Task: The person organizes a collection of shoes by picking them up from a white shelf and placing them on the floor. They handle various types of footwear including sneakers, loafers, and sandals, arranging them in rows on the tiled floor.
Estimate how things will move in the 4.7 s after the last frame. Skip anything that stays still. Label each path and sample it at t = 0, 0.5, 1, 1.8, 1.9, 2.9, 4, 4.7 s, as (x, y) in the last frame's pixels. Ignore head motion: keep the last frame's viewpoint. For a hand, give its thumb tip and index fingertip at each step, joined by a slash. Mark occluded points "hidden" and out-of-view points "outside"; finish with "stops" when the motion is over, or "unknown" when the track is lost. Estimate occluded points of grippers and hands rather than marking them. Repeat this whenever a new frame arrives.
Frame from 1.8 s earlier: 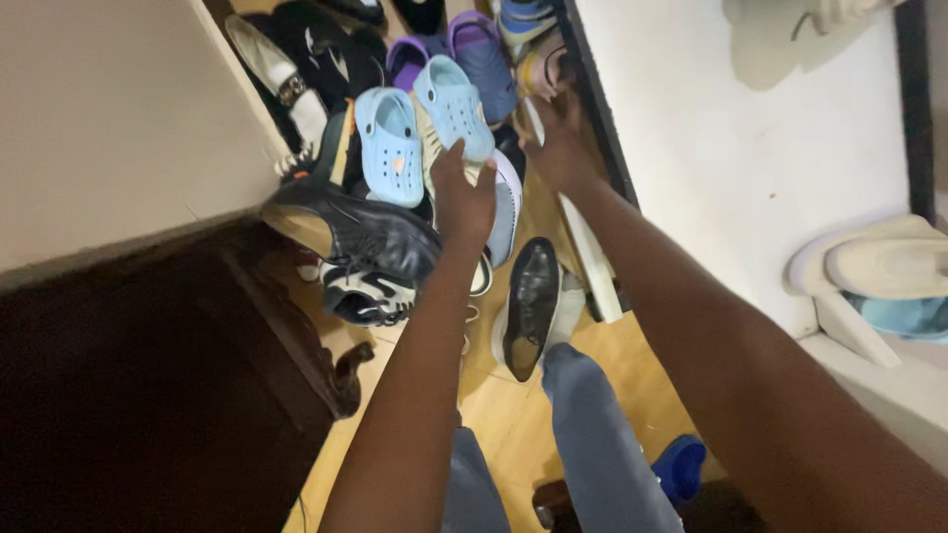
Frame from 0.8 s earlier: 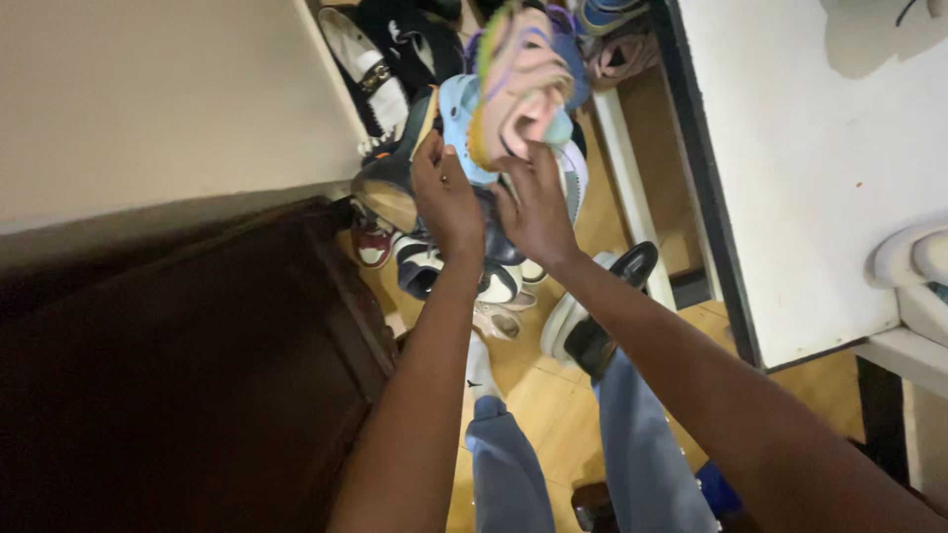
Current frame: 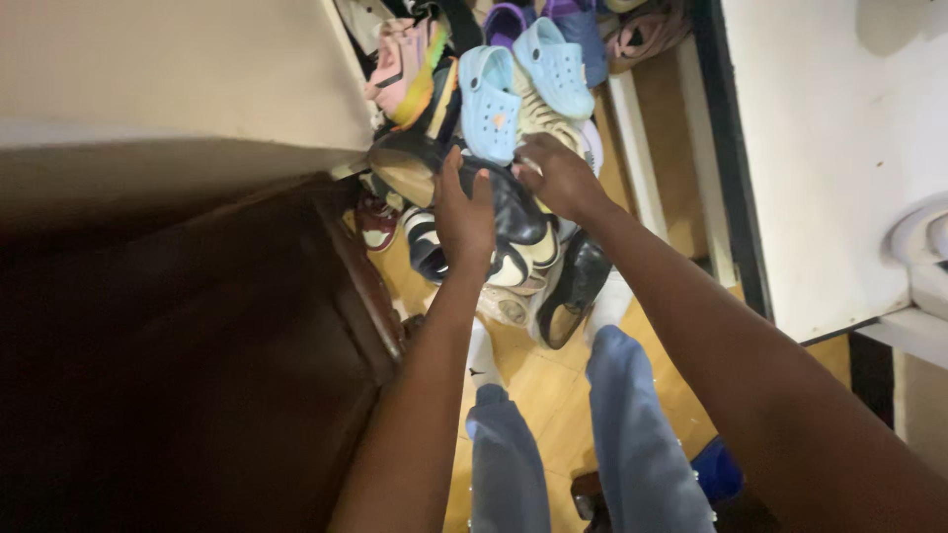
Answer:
pink sneaker with rainbow sole: (646, 33) (646, 33) (665, 38) (604, 43) (568, 50) outside stops
blue and white sneaker: hidden hidden hidden hidden hidden hidden outside (650, 7)
left hand: (484, 173)/(455, 147) (606, 92)/(603, 40) (615, 127)/(615, 69) (551, 103)/(541, 53) (537, 107)/(527, 58) (579, 110)/(575, 54) (584, 112)/(577, 68) (597, 89)/(590, 46)
right hand: (517, 173)/(518, 153) (601, 88)/(590, 78) (645, 61)/(652, 20) (596, 110)/(598, 104) (574, 113)/(577, 105) (632, 33)/outside outside (642, 44)/(633, 16)

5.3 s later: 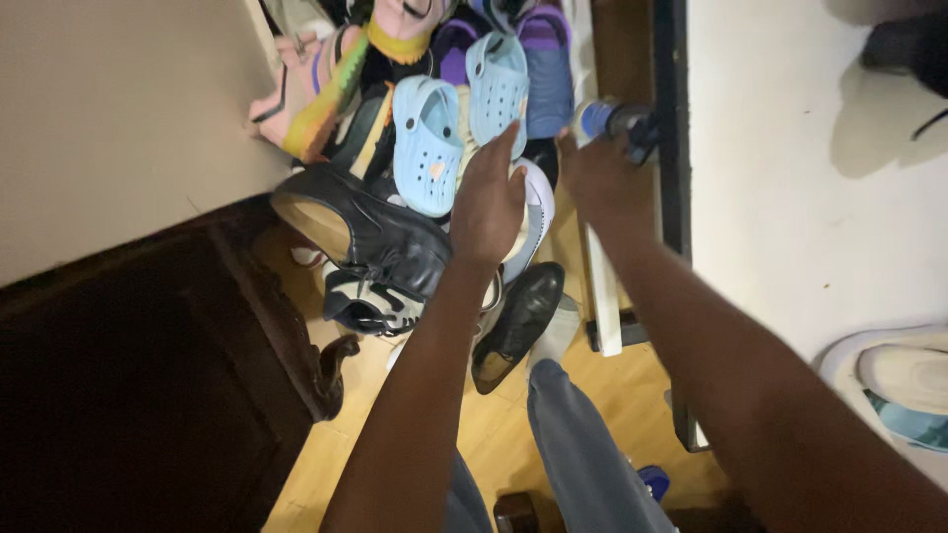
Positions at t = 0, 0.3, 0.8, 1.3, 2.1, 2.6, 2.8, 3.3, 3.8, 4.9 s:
blue and white sneaker: (616, 127) (595, 137) (387, 102) (381, 97) stops
cream slip-on loafer: (907, 378) (907, 378) (907, 378) (907, 378) outside outside (919, 356) (496, 279) (439, 206) (558, 246)
left hand: (520, 173)/(511, 124) (495, 203)/(459, 143) (343, 272)/(300, 219) (453, 314)/(425, 252) (834, 394)/(834, 331) (835, 393)/(818, 337) (829, 372)/(769, 314) (483, 303)/(463, 277) (404, 274)/(391, 246) (752, 366)/(737, 342)
right hand: (560, 138)/(594, 144) (520, 166)/(567, 158) (382, 255)/(400, 201) (556, 320)/(566, 299) (938, 378)/outside outside (918, 377)/outside (517, 323)/(528, 305) (452, 249)/(452, 237) (927, 387)/outside

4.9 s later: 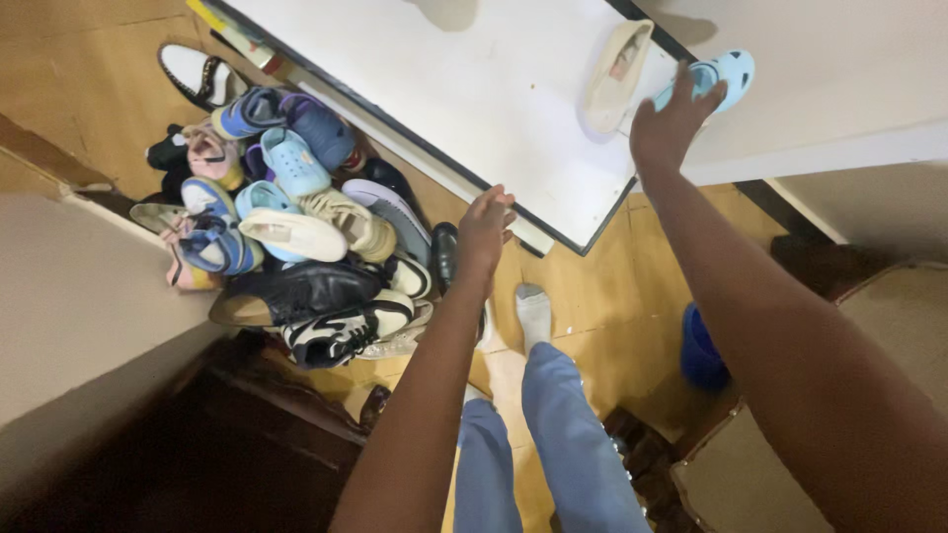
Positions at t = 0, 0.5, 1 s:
light blue clog with large cutouts: (708, 83) (717, 106) (471, 125)
left hand: (500, 201)/(500, 192) (536, 171)/(535, 163) (489, 172)/(454, 163)
right hand: (650, 107)/(686, 66) (693, 95)/(725, 117) (489, 180)/(492, 138)

